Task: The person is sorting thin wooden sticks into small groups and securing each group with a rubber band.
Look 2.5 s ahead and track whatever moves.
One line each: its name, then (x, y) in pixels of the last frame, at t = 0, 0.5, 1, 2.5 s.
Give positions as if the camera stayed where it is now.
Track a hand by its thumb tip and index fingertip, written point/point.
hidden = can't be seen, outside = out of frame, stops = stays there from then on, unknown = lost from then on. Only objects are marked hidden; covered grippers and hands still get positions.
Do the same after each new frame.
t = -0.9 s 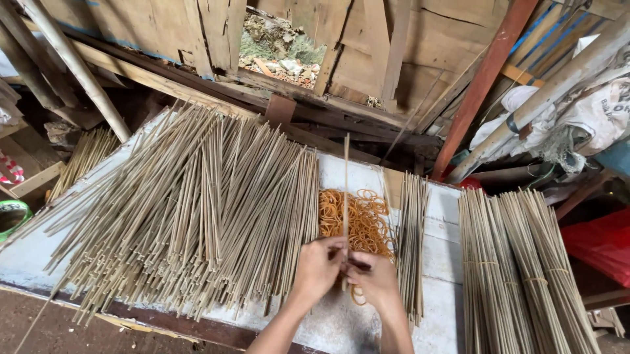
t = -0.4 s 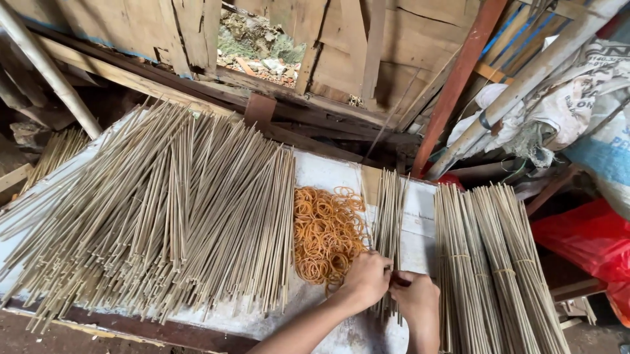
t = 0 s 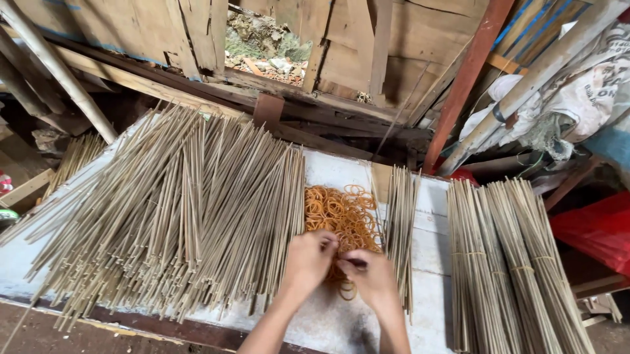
thin wooden stick: hidden (301, 224) (302, 228) (406, 240)
left hand: (333, 244)/(340, 240) (298, 249)/(301, 243) (299, 248)/(303, 241) (398, 269)/(401, 251)
right hand: (341, 266)/(338, 259) (305, 268)/(308, 255) (301, 291)/(305, 275) (402, 277)/(395, 274)

